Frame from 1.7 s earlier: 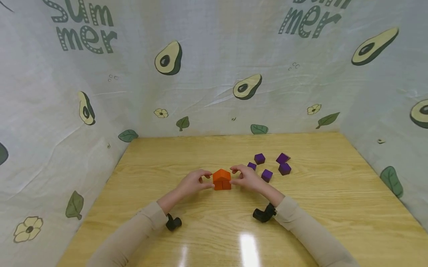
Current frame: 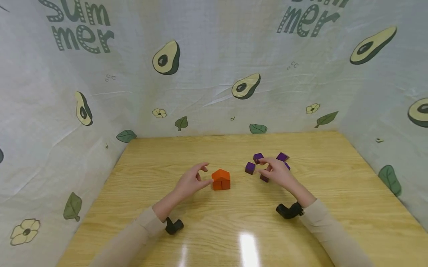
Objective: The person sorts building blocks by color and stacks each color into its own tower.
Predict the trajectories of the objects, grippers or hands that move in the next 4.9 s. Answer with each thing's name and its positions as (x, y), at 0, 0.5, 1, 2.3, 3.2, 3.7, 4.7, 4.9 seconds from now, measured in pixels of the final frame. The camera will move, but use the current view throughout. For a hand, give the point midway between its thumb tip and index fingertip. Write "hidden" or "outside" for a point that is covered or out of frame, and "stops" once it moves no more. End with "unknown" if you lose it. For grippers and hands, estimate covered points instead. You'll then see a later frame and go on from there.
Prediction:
purple cube: (265, 177) (265, 177) (266, 175) (262, 184) (256, 186) stops
left hand: (213, 174) (251, 187) (261, 182) (263, 186) (258, 188) stops
right hand: (261, 168) (270, 171) (270, 174) (265, 185) (260, 187) (259, 184) (251, 167) (251, 167)

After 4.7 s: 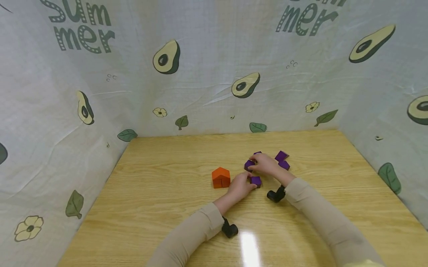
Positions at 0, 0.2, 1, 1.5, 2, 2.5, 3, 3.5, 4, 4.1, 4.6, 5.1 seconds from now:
purple cube: (249, 165) (249, 166) (262, 169) (264, 178) (264, 181) stops
right hand: (251, 165) (251, 165) (264, 168) (267, 178) (267, 182) (267, 182) (267, 182) (267, 182) (272, 164) (272, 161) (265, 156) (262, 156)

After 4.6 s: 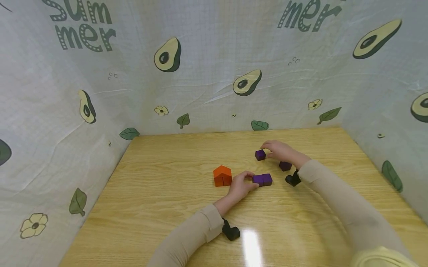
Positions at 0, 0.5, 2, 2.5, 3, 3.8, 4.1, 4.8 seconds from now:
purple cube: (260, 155) (260, 155) (262, 162) (260, 172) stops
right hand: (267, 154) (263, 155) (266, 163) (263, 174) (264, 177) stops

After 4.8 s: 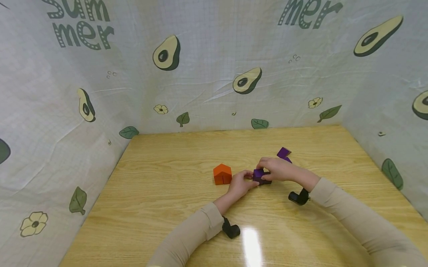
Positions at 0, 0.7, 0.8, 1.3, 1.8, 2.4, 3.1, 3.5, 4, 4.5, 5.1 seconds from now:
purple cube: (288, 159) (288, 159) (288, 159) (288, 159) (288, 159) (284, 163) (284, 163) (279, 166) (270, 171) stops
right hand: (262, 177) (263, 177) (262, 177) (269, 163) (287, 157) (288, 163) (288, 164) (282, 167) (274, 174) (270, 176) (271, 175)

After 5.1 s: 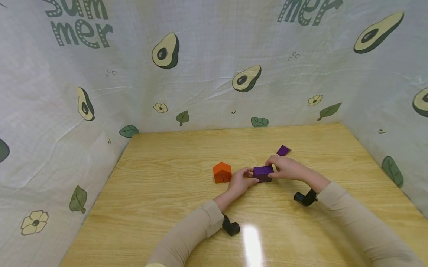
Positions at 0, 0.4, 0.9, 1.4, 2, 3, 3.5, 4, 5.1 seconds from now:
purple triangular block: (284, 151) (284, 151) (284, 151) (284, 151) (284, 151) (283, 150) (283, 152) (283, 153) (268, 161)
right hand: (271, 173) (271, 173) (270, 173) (270, 171) (288, 146) (288, 148) (289, 150) (289, 152) (276, 162)

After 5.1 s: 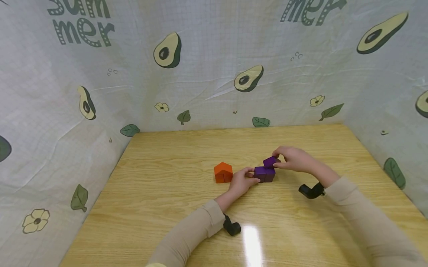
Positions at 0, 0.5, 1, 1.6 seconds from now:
purple triangular block: (270, 162) (265, 166) stops
right hand: (277, 163) (271, 167) (269, 168) (268, 169)

